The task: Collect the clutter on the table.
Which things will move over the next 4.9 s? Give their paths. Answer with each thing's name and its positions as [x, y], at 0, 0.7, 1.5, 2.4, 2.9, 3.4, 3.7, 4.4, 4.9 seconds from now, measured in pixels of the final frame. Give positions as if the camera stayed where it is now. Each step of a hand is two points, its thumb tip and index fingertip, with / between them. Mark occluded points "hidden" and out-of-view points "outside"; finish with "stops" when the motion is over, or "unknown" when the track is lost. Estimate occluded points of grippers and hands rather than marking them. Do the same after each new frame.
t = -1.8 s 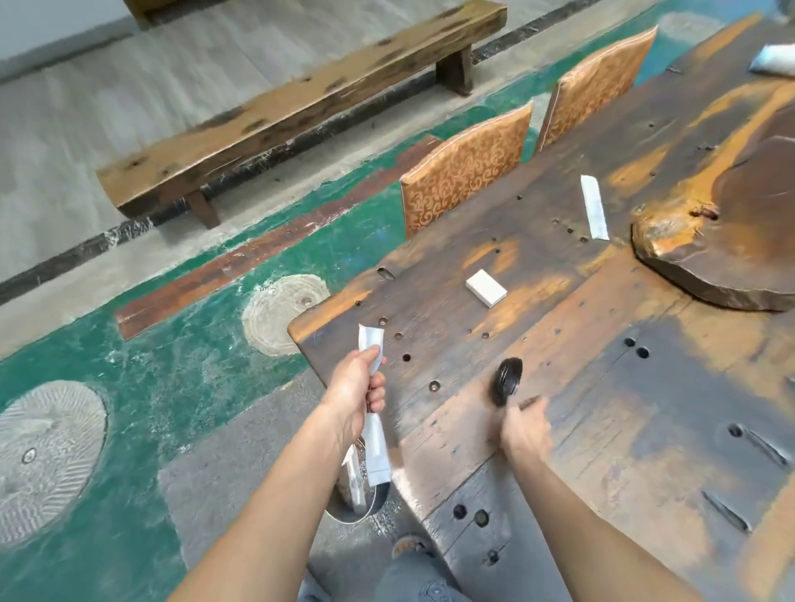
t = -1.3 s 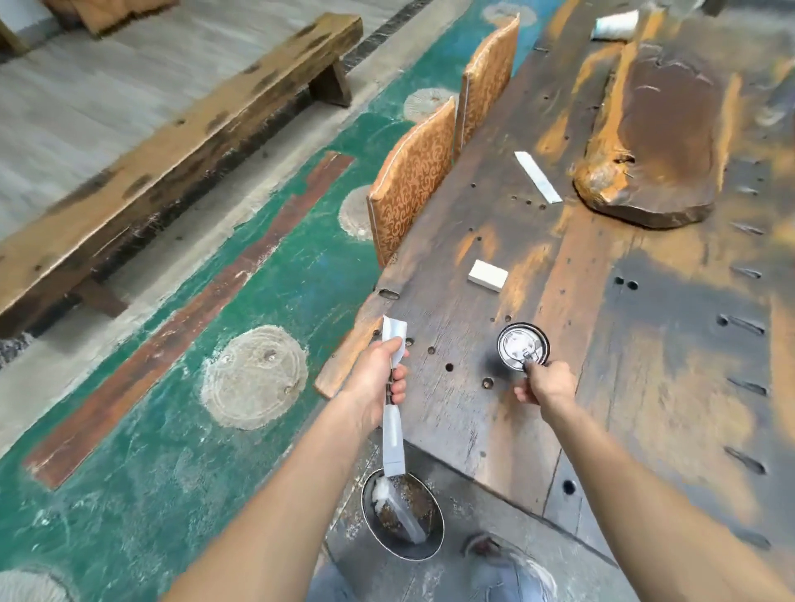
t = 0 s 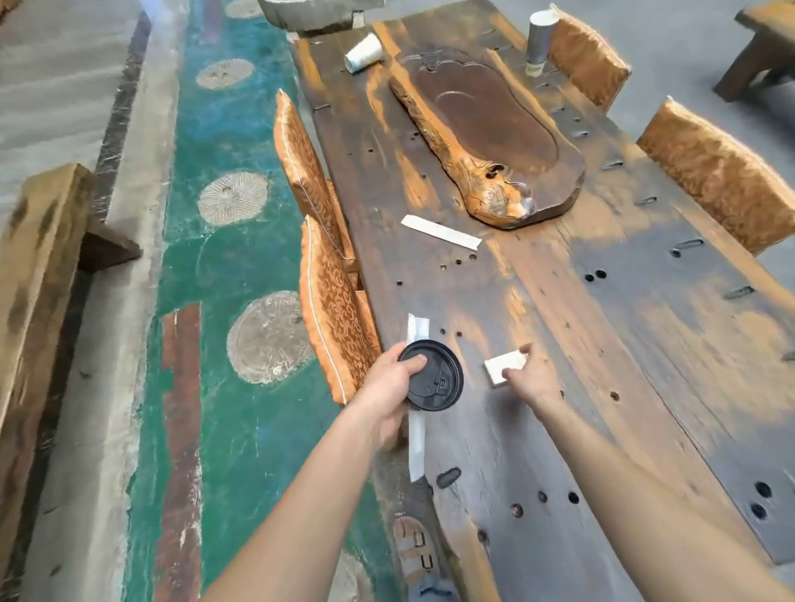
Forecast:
long white sachet with dark label: [416, 407] [329, 298] [290, 208] [312, 134] [296, 101] [246, 33] [248, 31] outside outside
black plastic cup lid: [430, 375] [335, 264] [286, 172] [319, 104] [296, 68] outside outside outside outside
small white box: [506, 366] [412, 270] [325, 200] [338, 142] [323, 106] [280, 44] [279, 39] [304, 5] outside
long white sachet: [441, 232] [441, 232] [441, 232] [439, 230] [361, 109] [261, 52] [256, 42] [288, 13] [293, 3]
white paper cup: [363, 53] [363, 53] [363, 53] [363, 53] [363, 53] [363, 53] [363, 53] [363, 52] [371, 68]
left hand: [422, 365]/[430, 353] [346, 261]/[353, 261] [309, 184]/[325, 184] [332, 116]/[345, 127] [313, 81]/[323, 89] [257, 14]/[269, 31] [258, 21]/[265, 21] outside outside
right hand: [508, 374]/[521, 356] [380, 274]/[412, 245] [343, 184]/[348, 180] [405, 218]/[406, 217] [327, 115]/[328, 105] [226, 46]/[231, 41] [223, 26]/[224, 19] [340, 26]/[358, 33] [342, 48]/[354, 58]

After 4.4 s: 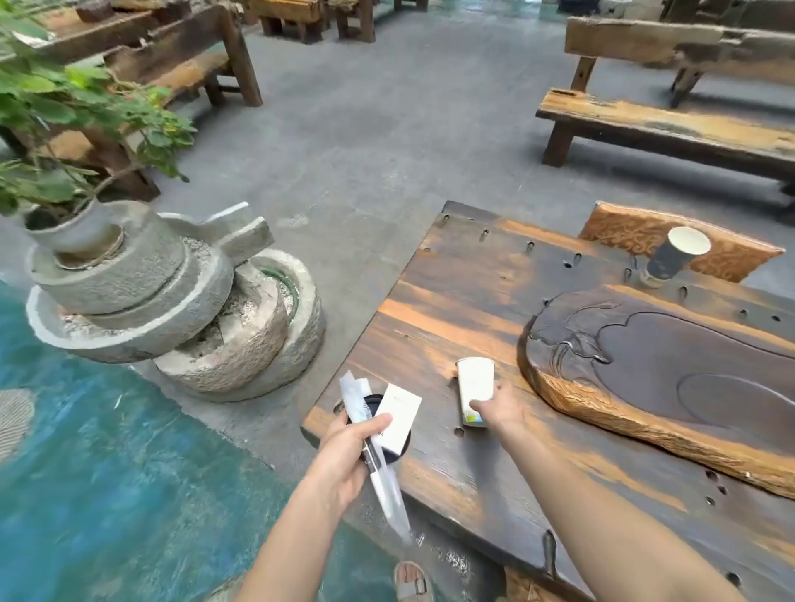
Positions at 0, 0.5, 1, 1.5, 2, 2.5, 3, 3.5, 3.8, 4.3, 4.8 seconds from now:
long white sachet with dark label: [378, 456] [327, 403] [299, 331] [290, 267] [355, 205] [412, 152] [474, 131] [561, 125] [588, 140] [639, 132] [686, 156]
black plastic cup lid: [383, 429] [339, 384] [308, 319] [341, 252] [367, 199] [423, 149] [487, 128] [576, 124] [605, 140] [659, 133] [707, 158]
small white box: [395, 418] [351, 376] [318, 312] [349, 246] [374, 193] [431, 144] [494, 126] [585, 122] [613, 140] [669, 133] [718, 159]
long white sachet: [374, 457] [327, 408] [308, 334] [298, 277] [362, 219] [417, 167] [476, 145] [563, 138] [590, 151] [646, 144] [690, 168]
white paper cup: [475, 390] [474, 390] [356, 309] [326, 271] [401, 220] [450, 189] [511, 183] [579, 186] [593, 199] [656, 190] [719, 244]
left hand: [393, 428]/[383, 414] [344, 379]/[346, 371] [308, 313]/[320, 313] [298, 251]/[313, 255] [362, 191]/[377, 196] [420, 142]/[431, 151] [485, 123]/[494, 133] [576, 115]/[582, 132] [607, 131]/[609, 149] [663, 123]/[664, 142] [712, 152]/[713, 164]
right hand: [472, 403]/[498, 390] [457, 414]/[488, 416] [304, 316]/[331, 318] [274, 271]/[309, 250] [347, 204]/[382, 198] [402, 161]/[431, 173] [471, 146]/[496, 168] [548, 139]/[572, 167] [571, 151]/[595, 178] [671, 151]/[675, 174] [720, 203]/[731, 231]

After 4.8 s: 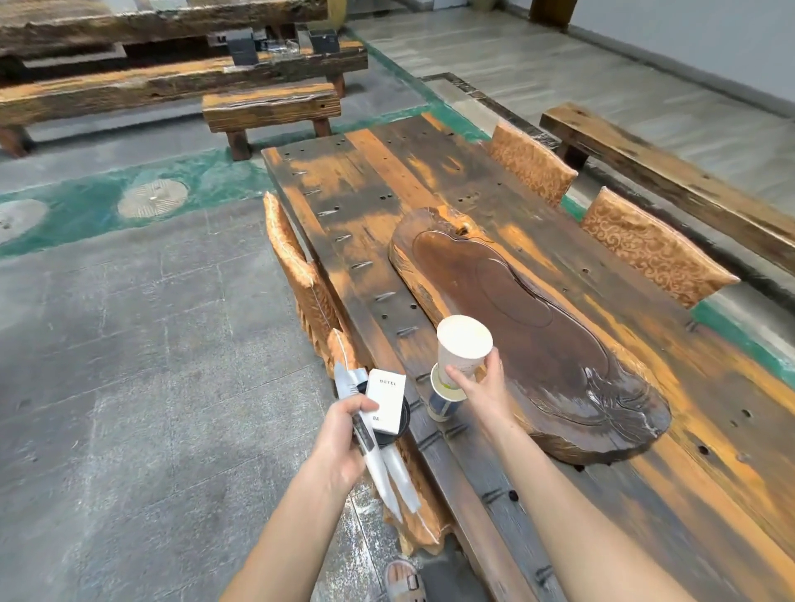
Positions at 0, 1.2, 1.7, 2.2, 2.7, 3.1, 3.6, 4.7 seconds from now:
long white sachet with dark label: [385, 449] [305, 325] [203, 211] [193, 126] [220, 87] [261, 69] [324, 88] [367, 183]
black plastic cup lid: [383, 417] [308, 304] [209, 198] [201, 118] [227, 82] [267, 65] [330, 86] [375, 183]
small white box: [384, 401] [312, 292] [212, 188] [203, 113] [229, 78] [271, 63] [335, 84] hidden
long white sachet: [365, 442] [292, 317] [197, 207] [190, 127] [218, 87] [260, 68] [324, 87] [367, 188]
white paper cup: [460, 351] [395, 318] [245, 177] [221, 98] [234, 70] [270, 60] [334, 83] [378, 188]
dark blue paper cup: [445, 397] [396, 337] [249, 194] [224, 115] [241, 85] [276, 76] [335, 99] [374, 200]
left hand: [376, 415]/[388, 404] [302, 300]/[318, 295] [202, 192]/[219, 191] [198, 117]/[207, 117] [222, 77]/[233, 82] [265, 61]/[276, 63] [330, 84]/[338, 83] [372, 183]/[381, 182]
right hand: [444, 365]/[477, 338] [381, 339]/[392, 296] [240, 197]/[243, 152] [216, 113]/[219, 81] [228, 85]/[231, 56] [264, 70]/[274, 49] [324, 87]/[344, 79] [369, 188]/[378, 193]

